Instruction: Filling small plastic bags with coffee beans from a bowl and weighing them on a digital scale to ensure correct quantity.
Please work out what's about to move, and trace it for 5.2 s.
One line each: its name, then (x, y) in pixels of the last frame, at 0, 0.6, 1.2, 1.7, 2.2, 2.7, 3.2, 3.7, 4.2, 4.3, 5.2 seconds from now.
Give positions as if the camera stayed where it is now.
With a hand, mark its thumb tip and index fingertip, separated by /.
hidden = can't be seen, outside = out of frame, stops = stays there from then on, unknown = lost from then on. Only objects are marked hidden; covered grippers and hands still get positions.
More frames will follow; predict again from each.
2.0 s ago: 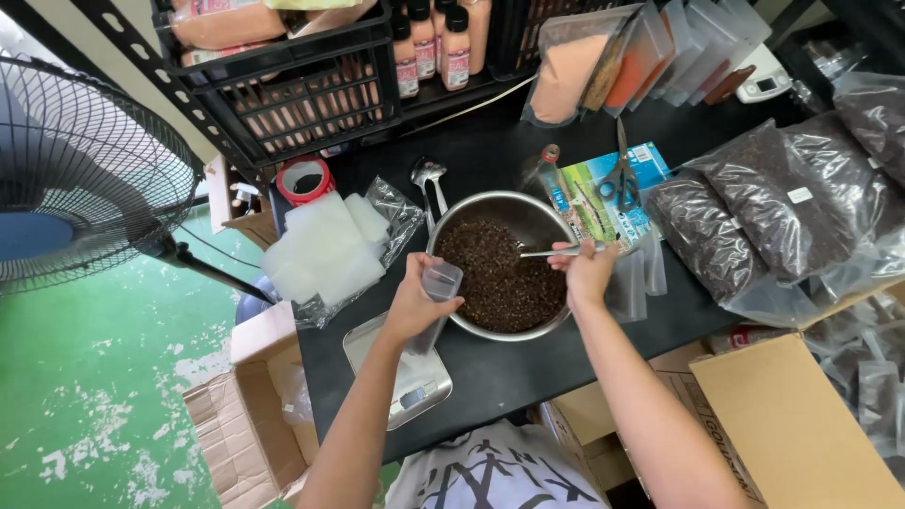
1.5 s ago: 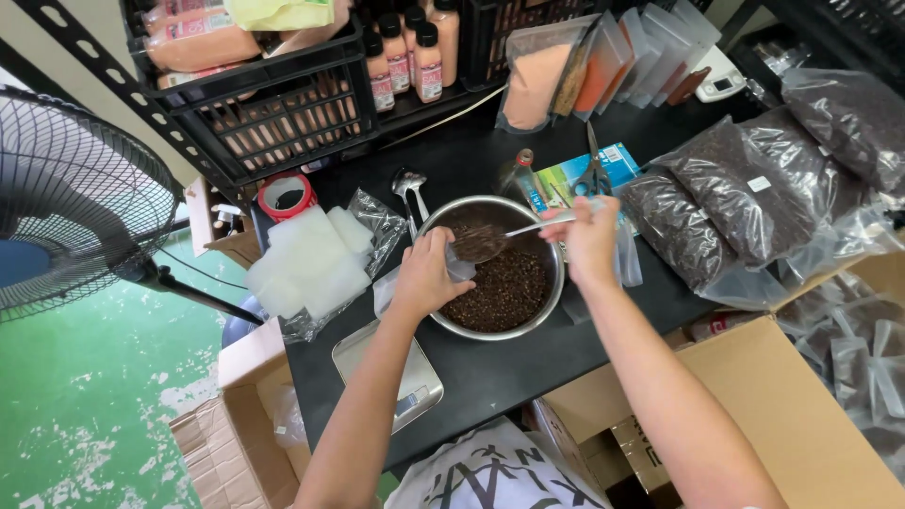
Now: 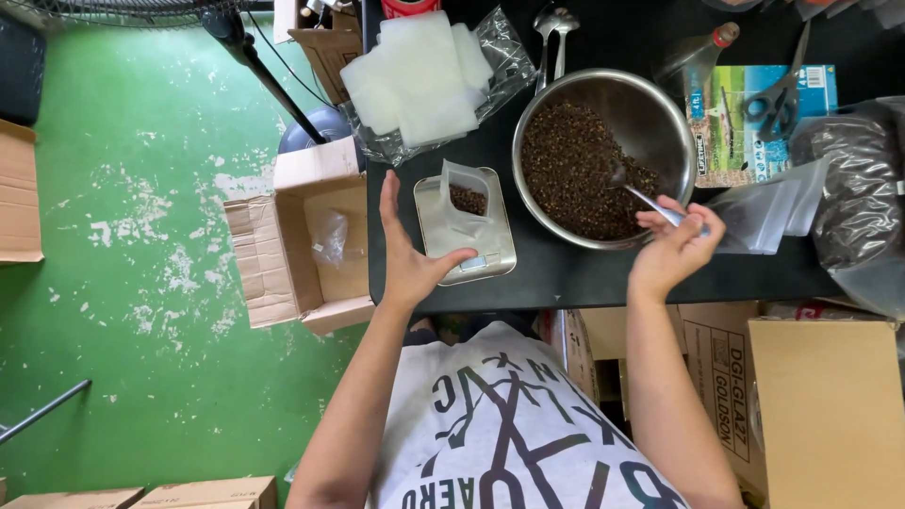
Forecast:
long metal spoon: (651, 202) (615, 203) (619, 192) stops
small translucent zip pouch: (465, 206) (465, 206) (517, 246) (539, 281) (530, 267) (520, 290) (490, 307) (499, 284) (498, 264) (512, 266) (473, 222)
left hand: (477, 253)/(382, 177) (444, 195)/(457, 148) (498, 234)/(501, 228) (519, 265)/(523, 264) (504, 252)/(508, 250) (523, 260)/(520, 275) (506, 271)/(507, 282) (507, 254)/(513, 268) (505, 220)/(513, 230) (518, 219)/(523, 228) (499, 252)/(488, 215)
right hand: (701, 218)/(696, 208) (611, 239)/(604, 232) (560, 258)/(576, 172) (616, 276)/(609, 281) (588, 400)/(591, 395) (578, 301)/(567, 280) (519, 260)/(513, 258) (519, 252)/(517, 270) (563, 275)/(555, 286) (576, 283)/(571, 294) (500, 214)/(503, 206)

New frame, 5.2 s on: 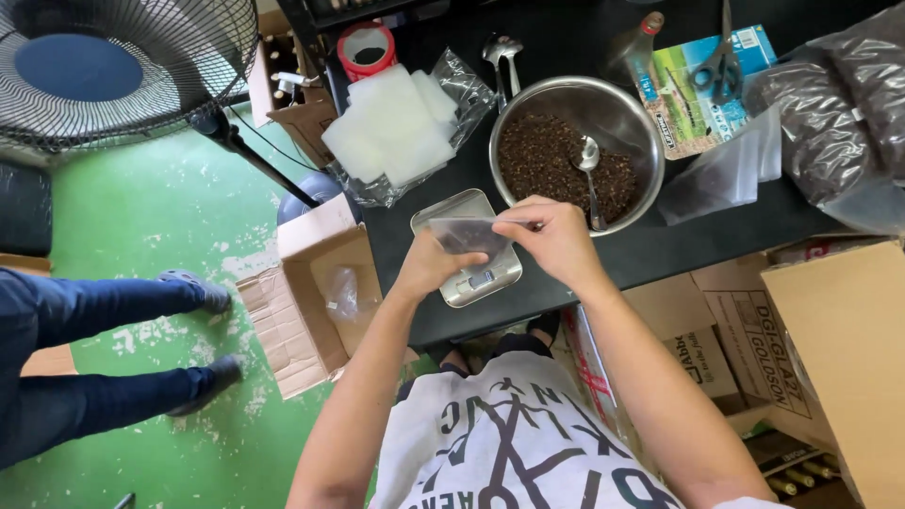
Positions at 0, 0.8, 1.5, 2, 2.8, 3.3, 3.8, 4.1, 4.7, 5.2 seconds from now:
long metal spoon: (591, 181) (591, 181) (591, 181) (591, 181) (591, 181) (591, 181) (596, 153) (598, 153) (595, 148) (602, 156)
small translucent zip pouch: (470, 240) (464, 244) (466, 242) (453, 252) (456, 211) (468, 223) (469, 224) (469, 224) (462, 225) (469, 263)
left hand: (500, 262)/(482, 231) (429, 271)/(399, 219) (453, 249)/(452, 224) (448, 242)/(451, 241) (430, 208)/(428, 210) (448, 216)/(448, 218) (461, 206)/(443, 183) (448, 201)/(437, 185) (451, 214)/(438, 198) (470, 246)/(474, 256)
right hand: (492, 226)/(492, 218) (514, 240)/(525, 181) (488, 247)/(482, 212) (463, 237)/(457, 237) (546, 184)/(538, 174) (561, 196)/(558, 185) (585, 175)/(579, 168) (580, 187)/(575, 179) (580, 179)/(576, 175) (456, 229)/(454, 224)

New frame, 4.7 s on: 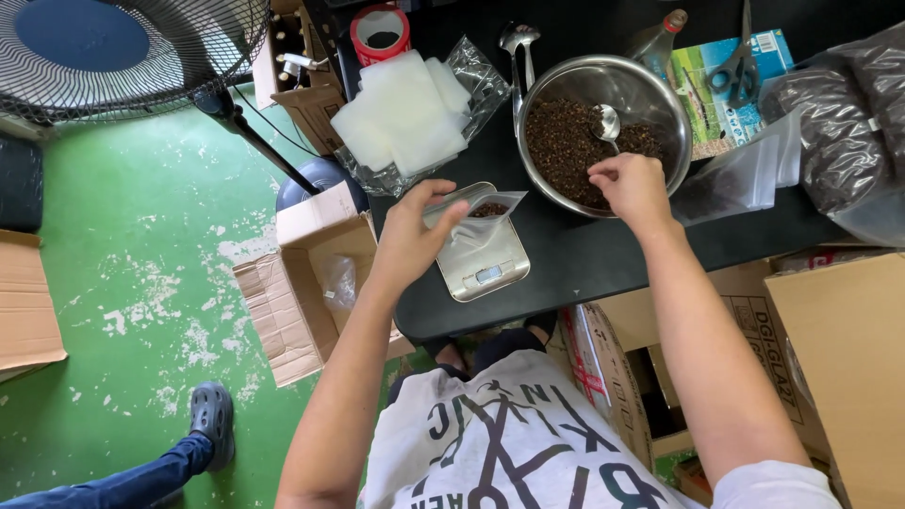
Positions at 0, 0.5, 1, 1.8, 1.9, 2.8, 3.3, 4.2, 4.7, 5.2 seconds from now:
small translucent zip pouch: (478, 218) (480, 257) (475, 264) (464, 255) (469, 248) (477, 222) (521, 256) (711, 166) stops
small translucent zip pouch: hidden hidden hidden hidden hidden hidden hidden hidden (409, 129) (425, 145)
left hand: (468, 206)/(455, 188) (482, 240)/(485, 250) (480, 231)/(488, 246) (450, 209)/(459, 215) (447, 205)/(455, 209) (447, 225)/(432, 191) (491, 252)/(489, 213) (455, 144)/(438, 135) (432, 150)/(436, 150) (474, 185)/(467, 181)
right hand: (595, 177)/(590, 172) (471, 221)/(469, 216) (483, 219)/(489, 227) (515, 248)/(517, 259) (514, 238)/(518, 251) (526, 210)/(536, 166) (548, 252)/(554, 252) (595, 223)/(605, 219) (493, 186)/(486, 180) (468, 172)/(454, 186)

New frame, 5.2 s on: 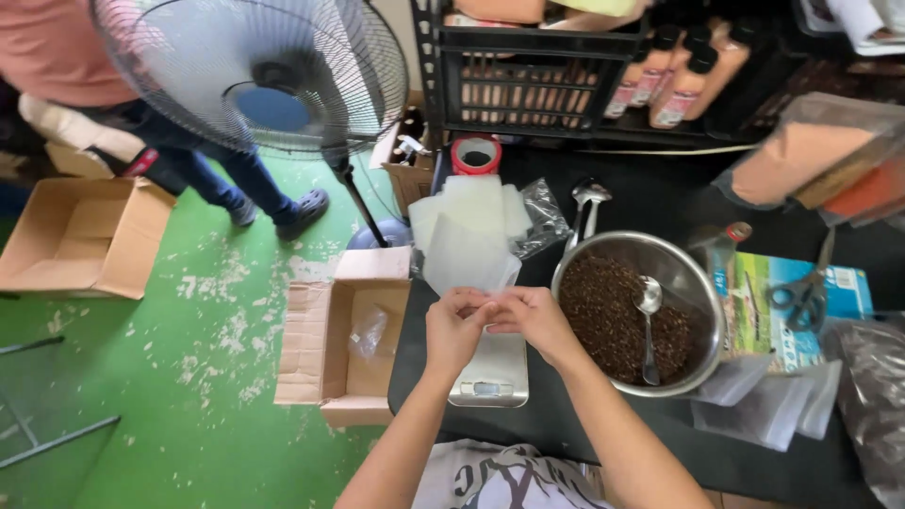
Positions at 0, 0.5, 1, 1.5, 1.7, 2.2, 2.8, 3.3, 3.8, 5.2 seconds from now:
long metal spoon: (649, 329) (649, 329) (649, 329) (649, 329) (649, 329) (649, 329) (649, 329) (649, 329) (641, 327) (709, 304)
small translucent zip pouch: (467, 259) (348, 357) (295, 411) (334, 401) (339, 396) (339, 399) (362, 386) (489, 349) (539, 375) (557, 267)
left hand: (495, 306)/(491, 301) (351, 390)/(358, 388) (310, 426)/(309, 436) (300, 432)/(309, 404) (300, 424)/(269, 410) (299, 422)/(275, 418) (310, 408)/(311, 407) (482, 397)/(465, 317) (573, 363)/(567, 325) (586, 313)/(604, 252)
right hand: (494, 294)/(478, 300) (378, 371)/(382, 377) (330, 421)/(327, 435) (365, 400)/(364, 388) (372, 407)/(364, 375) (377, 409)/(367, 384) (399, 398)/(394, 369) (509, 365)/(513, 340) (625, 367)/(640, 359) (786, 305)/(777, 301)

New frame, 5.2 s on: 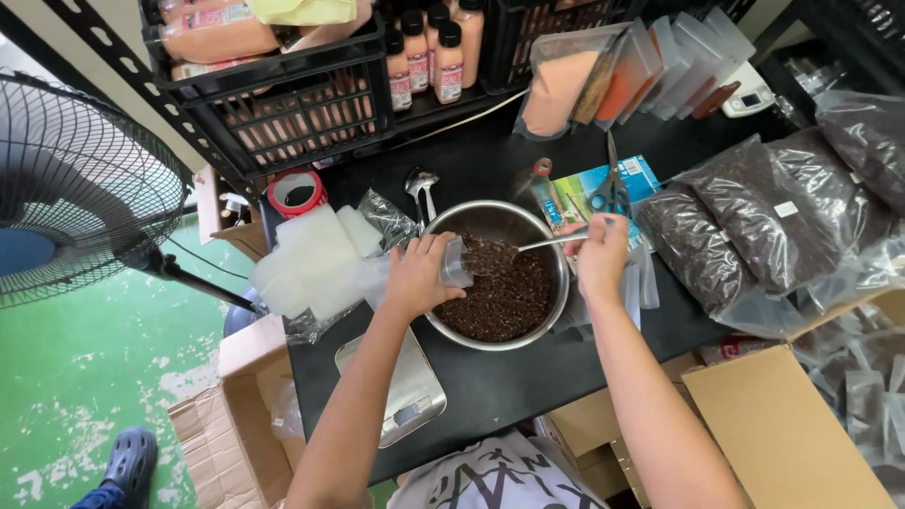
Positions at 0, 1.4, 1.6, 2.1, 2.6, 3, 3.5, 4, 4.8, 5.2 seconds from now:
long metal spoon: (549, 242) (533, 251) (529, 245) (531, 228) (519, 268) (536, 243) (520, 233) (514, 271) (476, 267) (513, 259)
small translucent zip pouch: (417, 269) (406, 288) (413, 279) (415, 302) (408, 302) (413, 279) (419, 305) (416, 317) (428, 285) (389, 326)
left hand: (462, 297)/(451, 237) (442, 306)/(424, 254) (448, 298)/(432, 243) (451, 298)/(413, 256) (444, 303)/(407, 258) (448, 293)/(426, 241) (453, 298)/(415, 255) (452, 315)/(413, 274) (467, 298)/(432, 248) (421, 330)/(377, 287)
right hand: (600, 217)/(593, 216) (594, 228)/(587, 227) (593, 215)/(585, 215) (567, 208)/(562, 212) (564, 253)/(558, 254) (600, 221)/(593, 221) (556, 213)/(546, 218) (547, 260)/(541, 260) (485, 242)/(481, 250) (565, 241)/(557, 247)

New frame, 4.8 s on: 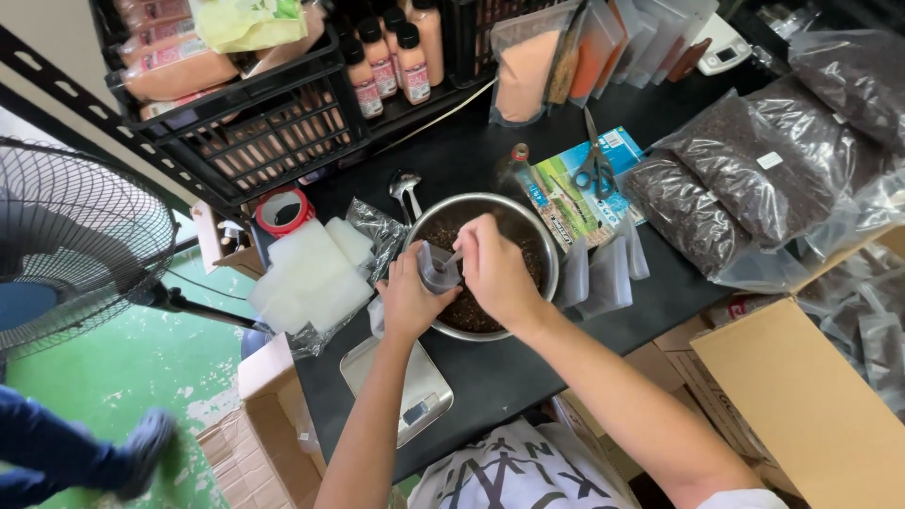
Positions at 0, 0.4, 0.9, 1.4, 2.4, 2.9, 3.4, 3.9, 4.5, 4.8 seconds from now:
long metal spoon: (452, 259) (494, 242) (470, 300) (513, 280) (516, 303) (526, 311) (521, 327) (508, 332) (472, 360) (476, 372)
small translucent zip pouch: (420, 283) (387, 328) (376, 375) (376, 375) (433, 297) (469, 327) (439, 352) (432, 348) (430, 347) (407, 347)
left hand: (460, 291)/(420, 246) (419, 328)/(370, 291) (418, 402)/(327, 353) (423, 403)/(329, 355) (463, 327)/(446, 255) (493, 362)/(471, 285) (400, 420)/(380, 394) (399, 421)/(380, 398) (452, 373)/(409, 305) (441, 361)/(389, 304)
right hand: (465, 233)/(463, 241) (539, 222)/(533, 228) (498, 276)/(489, 283) (542, 271)/(534, 284) (578, 291)/(558, 306) (480, 317)/(460, 305) (467, 335)/(447, 319) (459, 332)/(438, 319) (439, 344)/(441, 359) (458, 394)/(458, 392)

